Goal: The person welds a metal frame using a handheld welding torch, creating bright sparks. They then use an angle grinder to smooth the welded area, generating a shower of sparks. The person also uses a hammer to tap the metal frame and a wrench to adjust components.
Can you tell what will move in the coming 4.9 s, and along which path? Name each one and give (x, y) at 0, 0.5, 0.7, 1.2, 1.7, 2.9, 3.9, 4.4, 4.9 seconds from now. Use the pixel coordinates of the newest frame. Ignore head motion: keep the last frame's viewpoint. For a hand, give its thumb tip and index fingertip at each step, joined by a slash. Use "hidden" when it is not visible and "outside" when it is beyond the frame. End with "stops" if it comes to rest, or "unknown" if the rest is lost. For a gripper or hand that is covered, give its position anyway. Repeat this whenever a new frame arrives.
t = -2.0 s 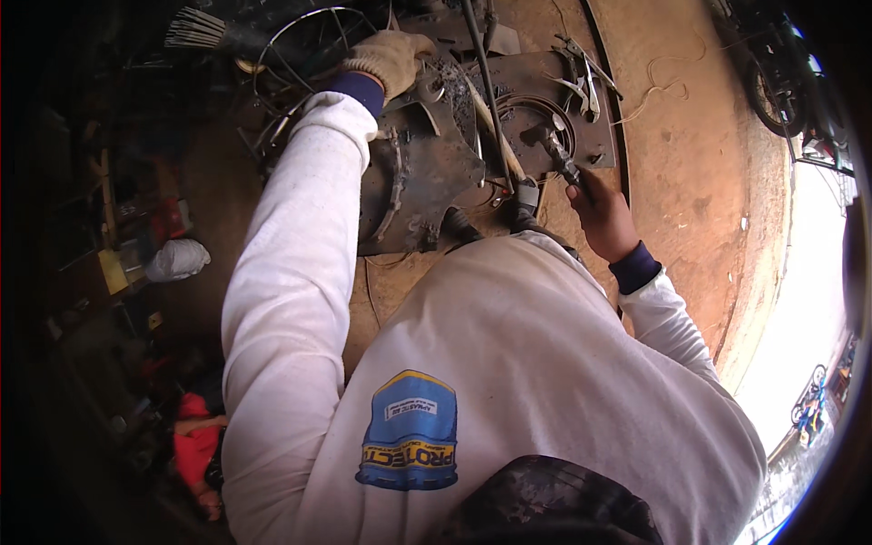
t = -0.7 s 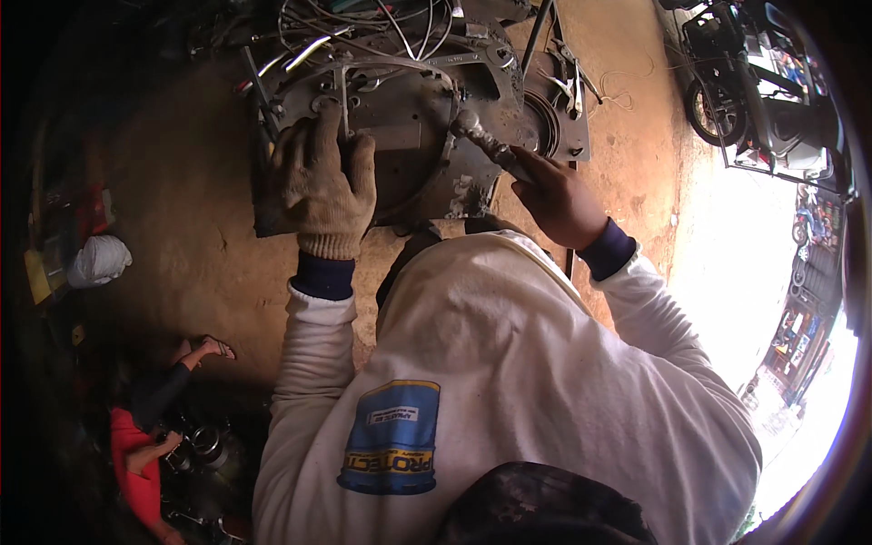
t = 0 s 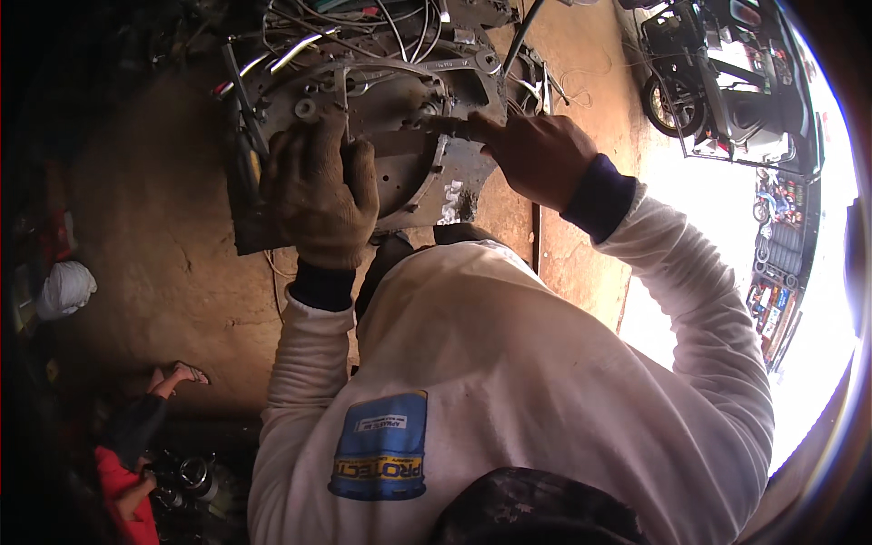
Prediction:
metal-handled hammer: (461, 128) (440, 121) (453, 115) (440, 103) (462, 103) (414, 79) (413, 182) (394, 206) (375, 197)
left hand: (358, 137)/(339, 104) (360, 136)/(337, 108) (363, 138)/(339, 111) (362, 136)/(343, 113) (356, 136)/(342, 113) (356, 134)/(342, 114) (417, 225)/(402, 187) (433, 260)/(398, 204) (404, 251)/(393, 214)
right hand: (492, 146)/(472, 120) (487, 148)/(475, 118) (479, 139)/(470, 112) (471, 126)/(459, 102) (504, 133)/(493, 122) (476, 87)/(432, 80) (412, 210)/(403, 176) (435, 264)/(400, 234) (553, 217)/(540, 193)

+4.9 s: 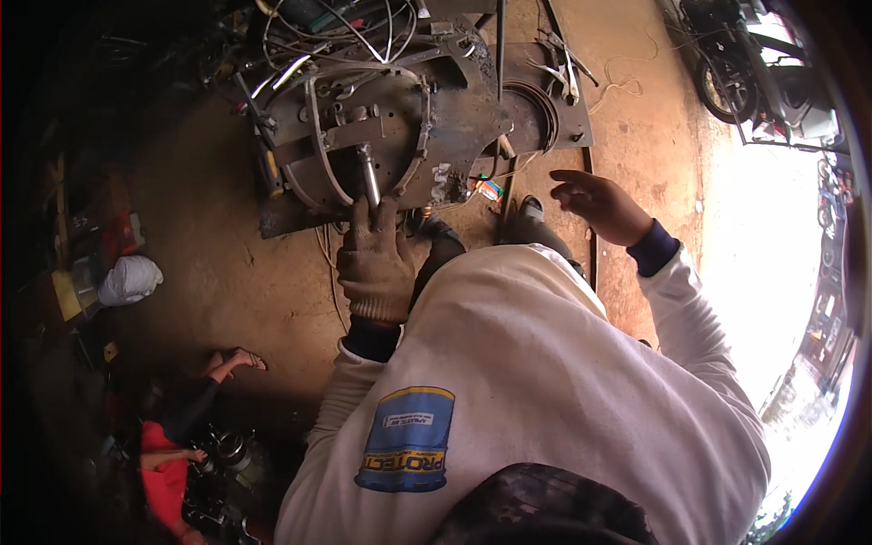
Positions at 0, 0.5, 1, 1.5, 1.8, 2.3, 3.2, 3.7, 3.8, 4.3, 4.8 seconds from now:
metal-handled hammer: (371, 184) (368, 203) stops
orange angle grinder: hidden (636, 59) (636, 59) (636, 59) (636, 59) (636, 69) (636, 86) (608, 121) (603, 122) (544, 106) (529, 94)
left hand: (404, 235)/(391, 199) (512, 209)/(496, 184) (585, 105)/(576, 83) (562, 193)/(555, 183) (460, 148)/(438, 140) (459, 167)/(435, 154) (666, 108)/(619, 66) (625, 117)/(588, 92) (620, 116)/(585, 94) (576, 86)/(545, 88) (547, 66)/(526, 79)
right hand: (563, 200)/(552, 177) (644, 214)/(637, 203) (641, 204)/(637, 197) (655, 234)/(651, 231) (674, 239)/(670, 235) (678, 240)/(674, 234) (643, 186)/(622, 153) (649, 197)/(625, 161) (646, 195)/(620, 159) (633, 172)/(613, 121) (630, 140)/(603, 110)

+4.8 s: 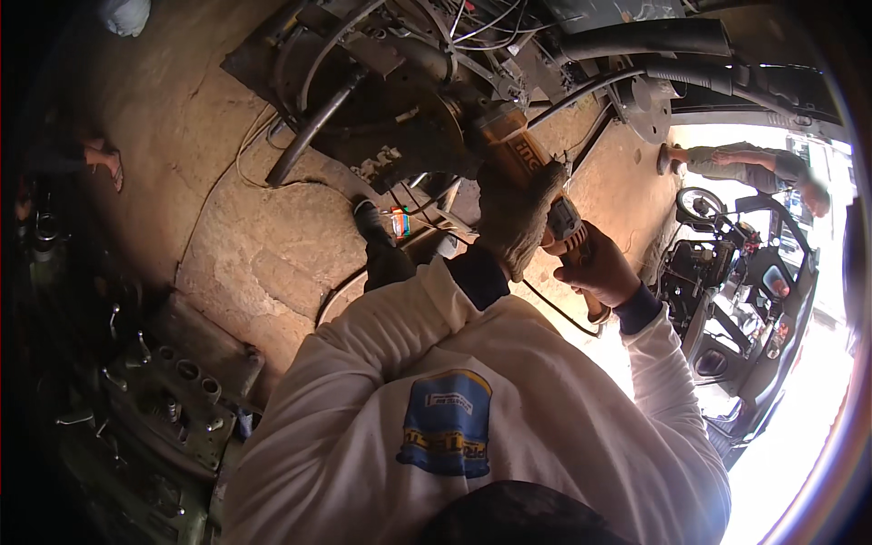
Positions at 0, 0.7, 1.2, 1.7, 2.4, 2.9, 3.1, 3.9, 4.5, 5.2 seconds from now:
orange angle grinder: (525, 163) (521, 156) (520, 157) (516, 154) (527, 167) (523, 162) (519, 160) (515, 157) (516, 157) (544, 187)
left hand: (556, 164)/(529, 159) (553, 161)/(541, 156) (554, 167)/(544, 164) (539, 163)/(533, 159) (558, 179)/(520, 163) (546, 174)/(531, 167) (546, 174)/(531, 174) (535, 165)/(532, 167) (538, 158)/(526, 162) (567, 209)/(554, 180)
right hand: (560, 275)/(559, 237) (557, 271)/(558, 227) (555, 271)/(555, 228) (551, 271)/(551, 226) (555, 279)/(557, 238) (552, 273)/(554, 232) (550, 271)/(553, 231) (549, 264)/(549, 228) (540, 261)/(543, 215) (574, 298)/(571, 245)

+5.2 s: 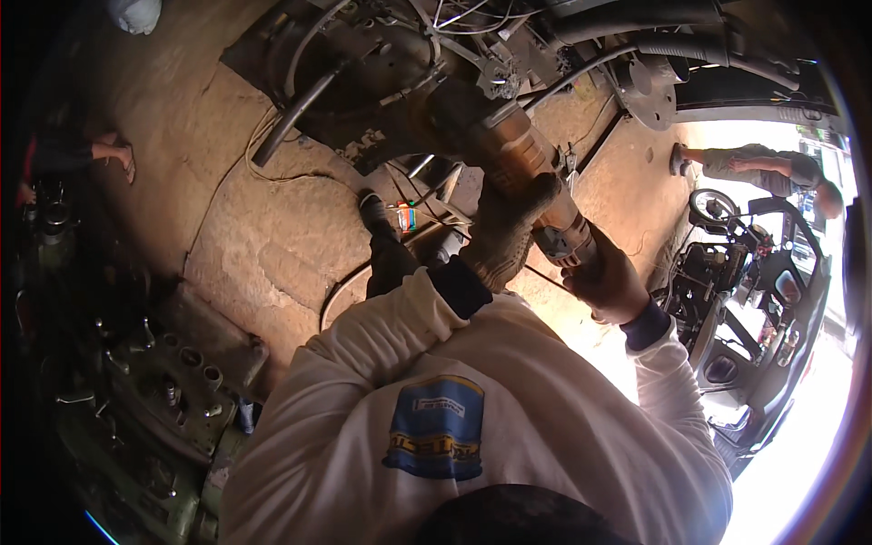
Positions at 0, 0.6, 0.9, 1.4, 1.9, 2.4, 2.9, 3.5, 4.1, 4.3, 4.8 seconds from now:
orange angle grinder: (522, 163) (504, 156) (505, 155) (499, 155) (496, 154) (534, 166) (506, 157) (390, 266) hidden hidden hidden
left hand: (553, 190)/(541, 162) (534, 162)/(531, 154) (523, 158)/(528, 154) (521, 159)/(523, 153) (519, 161)/(523, 156) (566, 196)/(558, 177) (573, 217)/(555, 171) (410, 280)/(396, 253) (400, 159)/(385, 135) (403, 150)/(388, 127) (419, 152)/(406, 130)
right hand: (567, 288)/(565, 234) (574, 260)/(566, 194) (573, 260)/(573, 193) (570, 259)/(569, 194) (566, 260)/(573, 197) (565, 293)/(586, 226) (519, 289)/(542, 216) (507, 295)/(519, 271) (538, 336)/(542, 331) (538, 339)/(540, 335) (537, 342)/(538, 339)

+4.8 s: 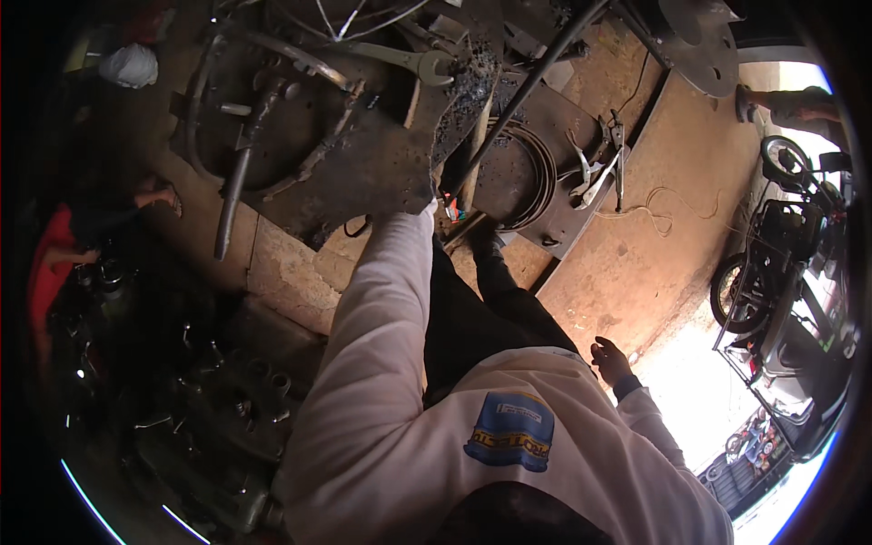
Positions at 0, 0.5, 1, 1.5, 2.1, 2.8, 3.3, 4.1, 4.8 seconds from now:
metal-handled hammer: (243, 161) (243, 161) (243, 161) (243, 161) (243, 161) (291, 200) (434, 210) (454, 262) (372, 230)
curved metal frame: (289, 53) (289, 53) (289, 53) (289, 53) (289, 53) (289, 53) (289, 53) (298, 48) (302, 40)
left hand: (432, 151)/(411, 129) (449, 185)/(437, 162) (438, 186)/(428, 155) (477, 209)/(455, 198) (262, 223)/(223, 216) (279, 273)/(279, 263) (320, 319)/(321, 283) (246, 121)/(227, 89) (238, 123)/(228, 87)
right hand: (591, 347)/(596, 340) (591, 338)/(596, 328) (588, 340)/(595, 330) (586, 335)/(590, 326) (561, 293)/(567, 275) (270, 296)/(295, 231) (368, 222)/(386, 199) (448, 263)/(422, 253) (372, 227)/(354, 242)

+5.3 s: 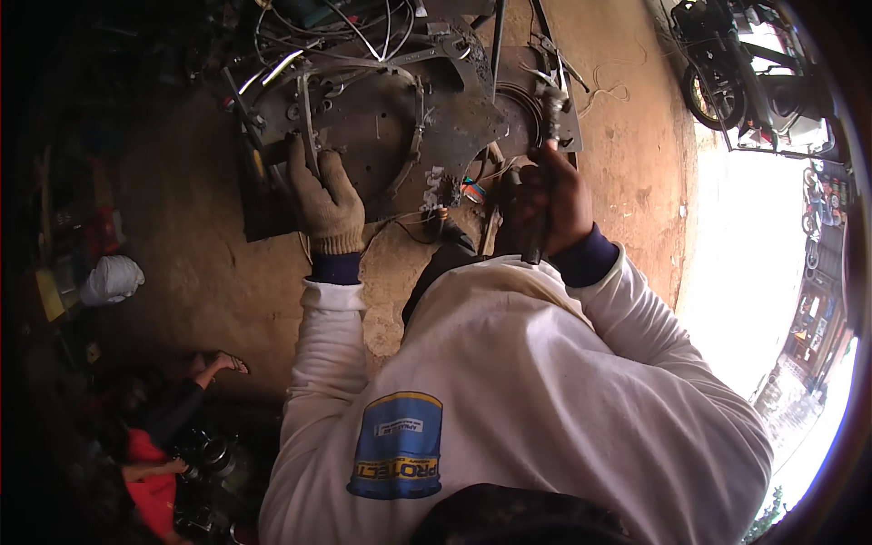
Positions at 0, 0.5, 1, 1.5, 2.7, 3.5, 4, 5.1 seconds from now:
metal-handled hammer: (545, 157) (551, 158) (472, 157) (509, 157) (403, 76) (378, 70) (444, 74) (399, 55)
curved metal frame: (360, 64) (368, 59) (367, 61) (363, 60) (360, 58) (343, 57) stops
right hand: (544, 145)/(528, 157) (529, 138)/(516, 153) (484, 149)/(484, 171) (501, 158)/(495, 174) (455, 79)/(424, 71) (432, 57)/(395, 69) (450, 77)/(400, 83) (455, 64)/(406, 70)

